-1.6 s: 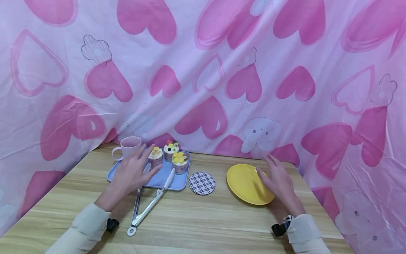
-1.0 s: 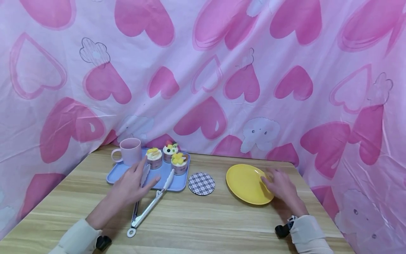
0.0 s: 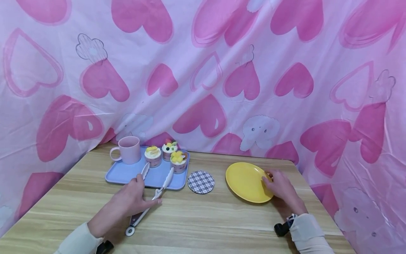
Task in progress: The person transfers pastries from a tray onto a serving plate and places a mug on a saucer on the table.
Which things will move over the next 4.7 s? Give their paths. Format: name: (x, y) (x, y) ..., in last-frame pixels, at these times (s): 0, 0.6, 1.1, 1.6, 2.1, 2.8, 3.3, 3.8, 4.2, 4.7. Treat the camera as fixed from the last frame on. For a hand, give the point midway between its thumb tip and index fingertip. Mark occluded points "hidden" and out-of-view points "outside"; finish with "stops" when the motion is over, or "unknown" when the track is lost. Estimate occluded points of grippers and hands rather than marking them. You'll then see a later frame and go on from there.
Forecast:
metal tongs with white tips: (147, 195) (145, 189) (142, 182) (138, 175) (136, 172) (136, 167) (135, 166) (135, 166) (135, 164) (135, 162)
left hand: (151, 192) (145, 190) (140, 183) (137, 178) (134, 176) (134, 172) (133, 169) (133, 167) (133, 165) (133, 164)

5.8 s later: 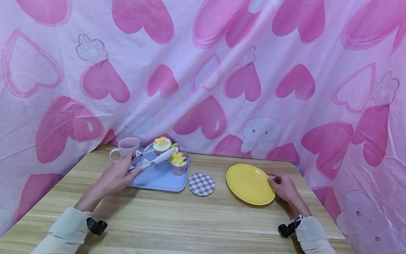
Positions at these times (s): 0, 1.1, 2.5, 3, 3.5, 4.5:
metal tongs with white tips: (143, 159) (156, 155) (182, 160) (192, 166) (197, 169) (209, 172)
cupcake with white cream and orange slice: (162, 147) (175, 144) (200, 152) (210, 158) (215, 162) (227, 166)
left hand: (140, 163) (154, 160) (180, 166) (191, 173) (198, 175) (209, 176)

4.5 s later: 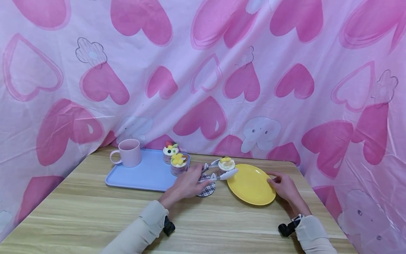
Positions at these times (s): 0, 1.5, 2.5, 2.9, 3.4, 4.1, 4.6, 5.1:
metal tongs with white tips: (209, 172) (231, 173) (232, 175) (229, 174) (225, 168) (216, 169) (208, 169) (199, 170)
cupcake with white cream and orange slice: (226, 167) (246, 168) (247, 171) stops
left hand: (209, 177) (230, 176) (232, 179) (228, 179) (226, 174) (217, 176) (210, 176) (200, 177)

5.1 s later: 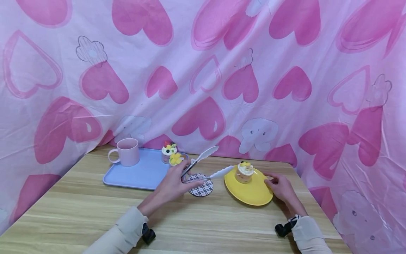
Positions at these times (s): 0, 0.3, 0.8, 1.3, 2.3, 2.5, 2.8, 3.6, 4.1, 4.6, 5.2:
metal tongs with white tips: (198, 170) (191, 169) (181, 167) (166, 165) (159, 169) stops
left hand: (198, 177) (192, 176) (181, 172) (167, 171) (158, 173) (158, 174) (157, 175) (155, 178) (155, 177) (156, 176) (158, 176)

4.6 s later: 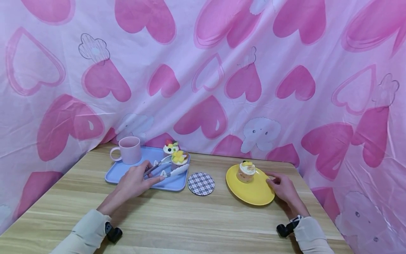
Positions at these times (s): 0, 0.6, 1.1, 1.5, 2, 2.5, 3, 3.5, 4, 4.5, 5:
metal tongs with white tips: (160, 169) (162, 169) (164, 168) (168, 169) (173, 171) (178, 172) (185, 171) (191, 171) (196, 172) (200, 174) (204, 176)
cupcake topped with yellow mango cubes: (180, 160) (182, 160) (183, 159) (187, 161) (193, 162) (198, 164) (204, 164) (210, 165) (215, 166) (219, 168) (223, 170)
left hand: (158, 175) (160, 174) (162, 173) (166, 175) (171, 176) (177, 178) (184, 177) (190, 178) (195, 179) (199, 181) (203, 181)

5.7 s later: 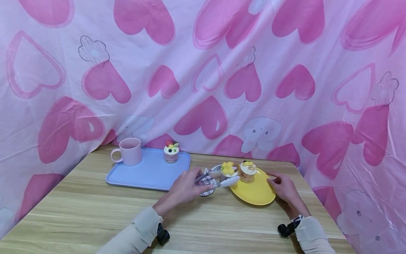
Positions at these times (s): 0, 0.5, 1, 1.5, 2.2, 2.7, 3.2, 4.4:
metal tongs with white tips: (210, 178) (215, 178) (221, 182) (226, 185) (237, 188) (235, 189) (232, 191) (221, 194)
cupcake topped with yellow mango cubes: (229, 172) (234, 173) (241, 178) (246, 181) (258, 186) stops
left hand: (209, 184) (214, 184) (220, 189) (225, 192) (237, 195) (236, 193) (231, 197) (219, 199)

